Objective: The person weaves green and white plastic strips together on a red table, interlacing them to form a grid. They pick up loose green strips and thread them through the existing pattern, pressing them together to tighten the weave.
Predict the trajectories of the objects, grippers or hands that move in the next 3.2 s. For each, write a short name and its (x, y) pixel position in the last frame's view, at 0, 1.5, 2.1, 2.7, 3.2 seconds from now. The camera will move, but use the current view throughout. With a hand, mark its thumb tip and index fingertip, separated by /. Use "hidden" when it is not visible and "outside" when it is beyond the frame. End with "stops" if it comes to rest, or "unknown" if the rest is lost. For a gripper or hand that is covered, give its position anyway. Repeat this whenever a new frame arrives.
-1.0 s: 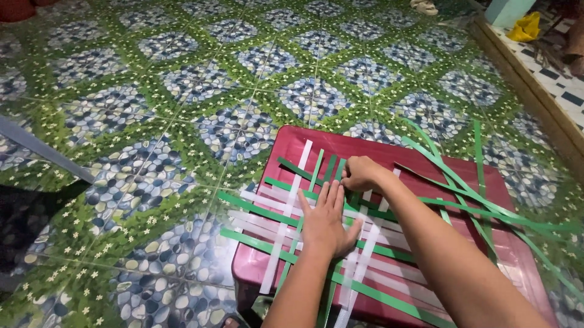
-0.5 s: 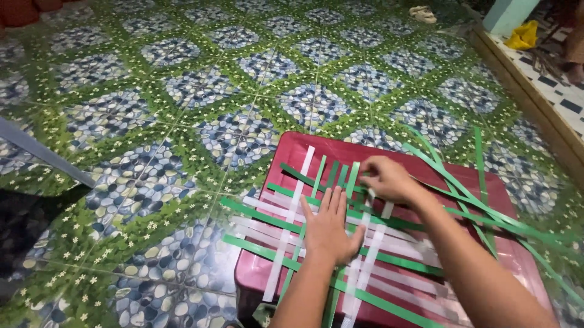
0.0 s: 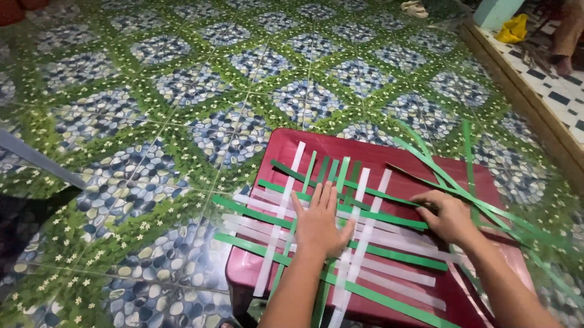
right hand: (418, 209)/(411, 200) (410, 201)/(402, 190) (411, 201)/(400, 190) (411, 194)/(405, 187) (407, 198)/(398, 189)

